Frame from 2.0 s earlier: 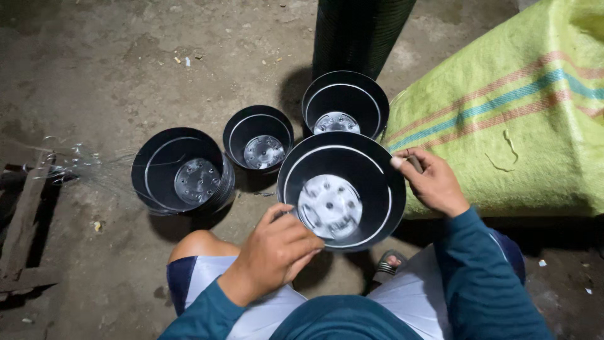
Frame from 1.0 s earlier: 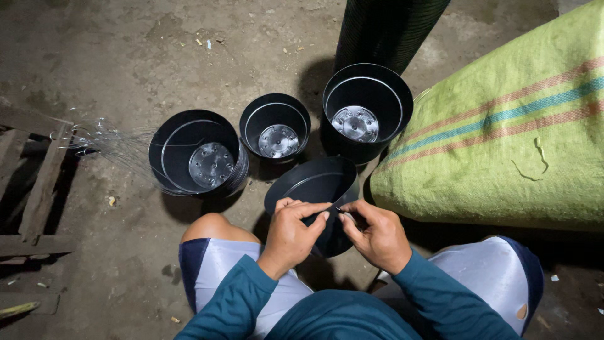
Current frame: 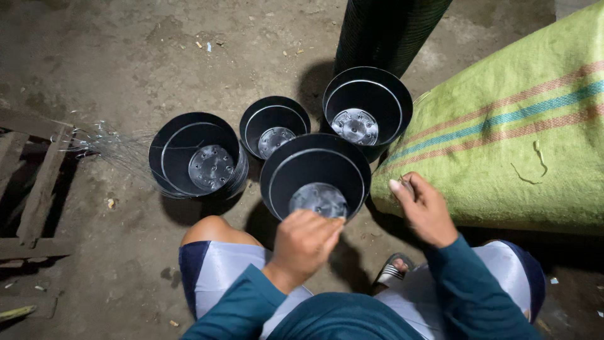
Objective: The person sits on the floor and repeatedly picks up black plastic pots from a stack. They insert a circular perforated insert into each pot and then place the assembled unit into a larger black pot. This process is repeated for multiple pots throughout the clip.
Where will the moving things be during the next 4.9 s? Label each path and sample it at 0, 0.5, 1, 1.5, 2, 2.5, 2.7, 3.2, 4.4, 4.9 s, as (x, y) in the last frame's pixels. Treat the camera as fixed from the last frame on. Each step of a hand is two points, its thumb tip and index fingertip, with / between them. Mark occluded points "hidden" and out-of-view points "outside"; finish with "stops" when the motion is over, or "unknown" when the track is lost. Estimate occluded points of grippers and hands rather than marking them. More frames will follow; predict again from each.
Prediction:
black plastic pot: (316, 181) (377, 213) (358, 199) (318, 206) (312, 205) (307, 199) (311, 197) (339, 142) (369, 105) (369, 105)
small metal piercing tool: (408, 187) (424, 163) (420, 155) (342, 216) (341, 218) (344, 228) (349, 224) hidden (429, 184) (424, 186)
left hand: (338, 230)/(340, 218) (349, 283)/(353, 256) (339, 251)/(349, 242) (325, 211)/(325, 204) (326, 215)/(328, 208) (334, 230)/(337, 218) (335, 232)/(340, 218) (358, 193)/(366, 177) (287, 157)/(284, 157) (288, 150)/(284, 152)
right hand: (391, 186)/(393, 194) (410, 174)/(417, 173) (404, 154)/(406, 150) (338, 220)/(341, 209) (337, 222)/(340, 213) (337, 227)/(344, 221) (344, 232)/(350, 221) (483, 182)/(479, 175) (419, 185)/(421, 184) (413, 186)/(415, 185)

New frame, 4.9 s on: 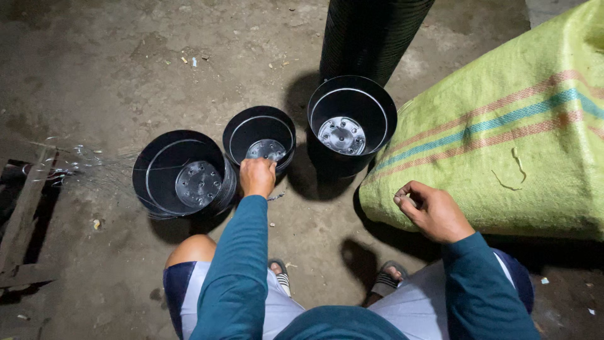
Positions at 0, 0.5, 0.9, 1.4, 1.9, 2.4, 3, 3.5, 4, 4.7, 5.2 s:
black plastic pot: (260, 140) (272, 141) (311, 234) (311, 233) (309, 232) (309, 221) (304, 207) (348, 214) (322, 217) (300, 230) (289, 219)
small metal piercing tool: (409, 198) (402, 200) (344, 222) (336, 229) (336, 230) (340, 231) (360, 214) (414, 190) (405, 181) (333, 234) (331, 241)
left hand: (275, 164)/(271, 166) (246, 118)/(239, 115) (308, 208)/(306, 200) (317, 221)/(319, 213) (320, 225)/(321, 217) (327, 236)/(330, 226) (343, 242)/(340, 235) (319, 284)/(328, 269) (315, 251)/(320, 241) (312, 232)/(313, 222) (315, 243)/(318, 233)
right hand: (398, 199)/(401, 197) (396, 203)/(399, 196) (338, 223)/(337, 212) (332, 231)/(332, 220) (332, 231)/(334, 222) (337, 237)/(342, 227) (345, 217)/(351, 205) (403, 197)/(394, 188) (399, 184)/(394, 176) (327, 238)/(326, 225) (324, 244)/(333, 236)

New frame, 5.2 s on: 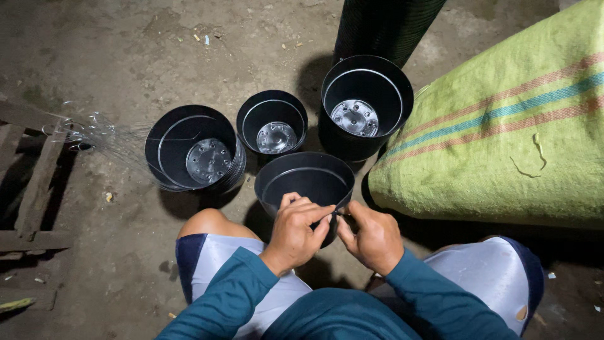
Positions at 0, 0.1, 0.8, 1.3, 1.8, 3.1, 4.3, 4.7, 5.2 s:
black plastic pot: (305, 192) (303, 193) (325, 199) (330, 194) (375, 214) (319, 214) (316, 221) (305, 202) (330, 213)
small metal piercing tool: (343, 218) (343, 220) (370, 227) (394, 186) (408, 161) (340, 219) (343, 220) (349, 223) (358, 227)
left hand: (328, 219)/(331, 209) (331, 221)/(334, 213) (337, 235)/(345, 221) (365, 255)/(373, 229) (342, 273)/(356, 262) (325, 214)/(325, 209) (326, 217)/(327, 212) (329, 226)/(331, 217) (340, 234)/(346, 222)
right hand: (337, 221)/(346, 213) (335, 224)/(344, 216) (372, 235)/(370, 232) (381, 190)/(387, 191) (398, 169)/(394, 167) (336, 222)/(337, 213) (337, 226)/(340, 216) (332, 226)/(340, 219) (360, 236)/(361, 224)

